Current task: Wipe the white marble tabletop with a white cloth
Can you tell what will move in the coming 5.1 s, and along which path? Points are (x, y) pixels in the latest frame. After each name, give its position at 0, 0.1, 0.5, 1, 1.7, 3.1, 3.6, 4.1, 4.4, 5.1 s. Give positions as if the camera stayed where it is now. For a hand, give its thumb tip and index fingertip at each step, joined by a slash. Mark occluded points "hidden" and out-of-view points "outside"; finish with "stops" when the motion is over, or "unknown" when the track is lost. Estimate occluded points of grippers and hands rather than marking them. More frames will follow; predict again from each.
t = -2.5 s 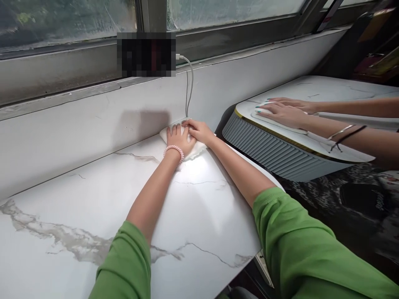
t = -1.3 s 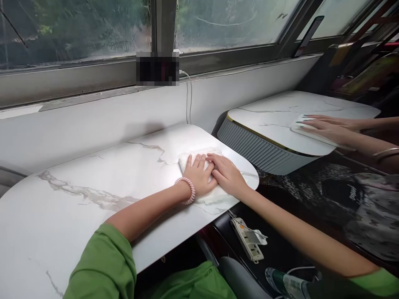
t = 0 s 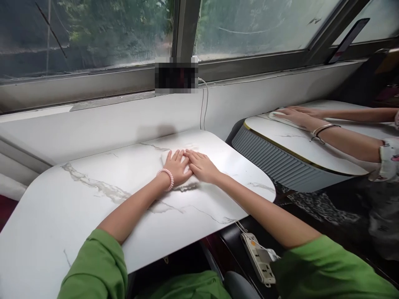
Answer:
white cloth: (183, 169) (186, 181) (188, 217) (160, 160) (155, 161) (145, 184) (144, 158) (146, 187) (137, 245) (120, 165)
left hand: (193, 169)/(190, 156) (198, 184)/(194, 167) (196, 223)/(194, 198) (161, 157)/(162, 150) (155, 158)/(156, 151) (142, 178)/(145, 168) (139, 154)/(143, 148) (147, 186)/(146, 172) (136, 246)/(139, 216) (116, 163)/(122, 154)
right hand: (190, 163)/(182, 154) (193, 176)/(185, 166) (193, 208)/(181, 194) (164, 156)/(159, 149) (160, 156)/(154, 149) (144, 175)/(141, 169) (144, 153)/(140, 148) (148, 181)/(143, 171) (138, 238)/(132, 215) (120, 159)/(117, 156)

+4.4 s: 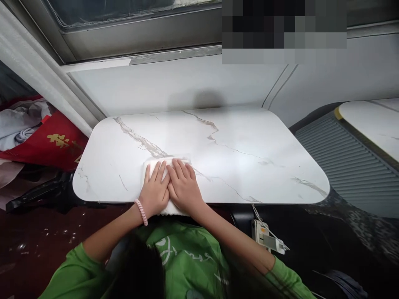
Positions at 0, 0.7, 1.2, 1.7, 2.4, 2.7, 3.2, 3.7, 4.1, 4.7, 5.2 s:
white cloth: (168, 186) (160, 126) (156, 142) (141, 186) (130, 132) (130, 127) (116, 151) (95, 187) (100, 163) (115, 127) (116, 125)
left hand: (167, 186)/(173, 169) (157, 122)/(163, 115) (155, 141)/(158, 132) (140, 187)/(144, 170) (129, 128)/(134, 121) (129, 122)/(134, 116) (115, 150)/(120, 141) (92, 188)/(96, 172) (97, 162)/(102, 151) (114, 124)/(120, 119) (114, 124)/(119, 117)
right hand: (170, 182)/(167, 167) (161, 120)/(158, 116) (157, 138)/(156, 130) (140, 184)/(139, 169) (131, 126)/(130, 121) (130, 120)/(130, 116) (115, 148)/(116, 138) (92, 187)/(90, 171) (98, 159)/(97, 149) (115, 123)/(116, 116) (116, 121)/(117, 115)

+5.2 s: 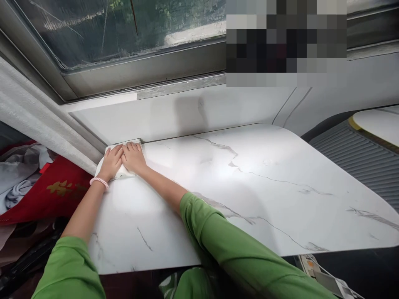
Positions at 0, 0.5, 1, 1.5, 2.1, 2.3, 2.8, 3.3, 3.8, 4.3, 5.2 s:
white cloth: (123, 159) (158, 161) (301, 169) (247, 185) (112, 271) (167, 250) (345, 208) (295, 156) (270, 132) (308, 172) (293, 189)
left hand: (122, 158)/(126, 149) (161, 159)/(159, 151) (310, 161)/(307, 149) (247, 178)/(251, 167) (107, 278)/(103, 251) (165, 250)/(161, 225) (349, 207)/(353, 195) (302, 152)/(303, 142) (277, 126)/(277, 120) (319, 171)/(312, 153) (305, 187)/(305, 172)
right hand: (124, 155)/(123, 148) (163, 155)/(155, 150) (312, 158)/(296, 149) (253, 174)/(247, 162) (110, 280)/(98, 259) (168, 248)/(154, 226) (357, 205)/(346, 185) (300, 149)/(293, 137) (279, 124)/(271, 117) (319, 165)/(303, 151) (304, 182)/(295, 167)

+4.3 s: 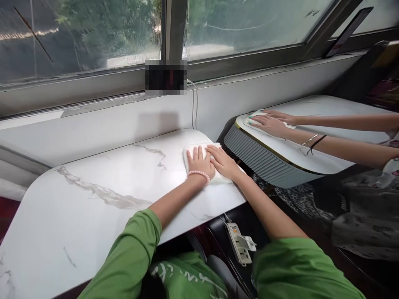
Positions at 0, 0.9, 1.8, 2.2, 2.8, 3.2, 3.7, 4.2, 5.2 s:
white cloth: (206, 164) (198, 178) (175, 147) (180, 178) (183, 209) (170, 191) (158, 160) (156, 152) (162, 212)
left hand: (210, 162)/(207, 150) (201, 176)/(203, 165) (174, 143)/(176, 138) (182, 175)/(182, 164) (186, 208)/(187, 195) (172, 187)/(175, 174) (159, 155)/(162, 149) (156, 147)/(159, 142) (164, 209)/(166, 192)
right hand: (209, 159)/(203, 150) (202, 172)/(199, 162) (176, 141)/(174, 136) (182, 172)/(178, 161) (185, 204)/(181, 188) (175, 185)/(171, 173) (163, 154)/(158, 148) (160, 146)/(155, 142) (164, 204)/(161, 199)

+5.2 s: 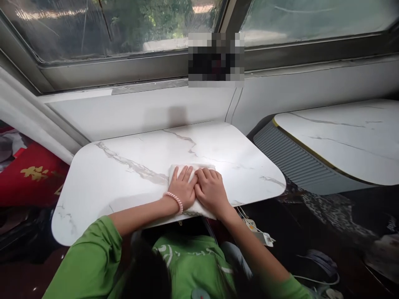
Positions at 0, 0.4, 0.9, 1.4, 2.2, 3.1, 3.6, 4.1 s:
white cloth: (194, 189) (193, 194) (174, 152) (170, 144) (171, 201) (155, 146) (152, 186) (150, 206)
left hand: (196, 187)/(198, 173) (194, 192)/(196, 177) (174, 147)/(176, 140) (170, 141)/(171, 134) (169, 198)/(171, 182) (151, 142)/(155, 136) (154, 184)/(153, 171) (151, 204)/(150, 188)
right hand: (197, 182)/(194, 178) (195, 187)/(188, 176) (176, 144)/(172, 140) (172, 139)/(168, 135) (170, 194)/(165, 181) (154, 141)/(151, 137) (153, 180)/(148, 169) (150, 199)/(144, 187)

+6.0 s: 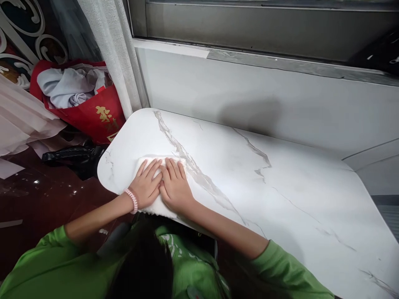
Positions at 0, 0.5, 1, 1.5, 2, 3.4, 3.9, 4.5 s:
white cloth: (160, 185) (168, 141) (173, 124) (143, 156) (124, 173) (137, 138) (116, 174) (138, 133)
left hand: (159, 183)/(165, 171) (166, 137)/(172, 129) (170, 121)/(176, 115) (142, 152)/(148, 144) (121, 169)/(128, 159) (137, 135)/(142, 126) (113, 174)/(117, 156) (139, 128)/(146, 122)
right hand: (160, 183)/(158, 166) (169, 135)/(169, 127) (175, 119)/(173, 113) (144, 153)/(144, 141) (123, 169)/(122, 155) (140, 134)/(139, 123) (113, 172)/(112, 156) (140, 128)/(143, 118)

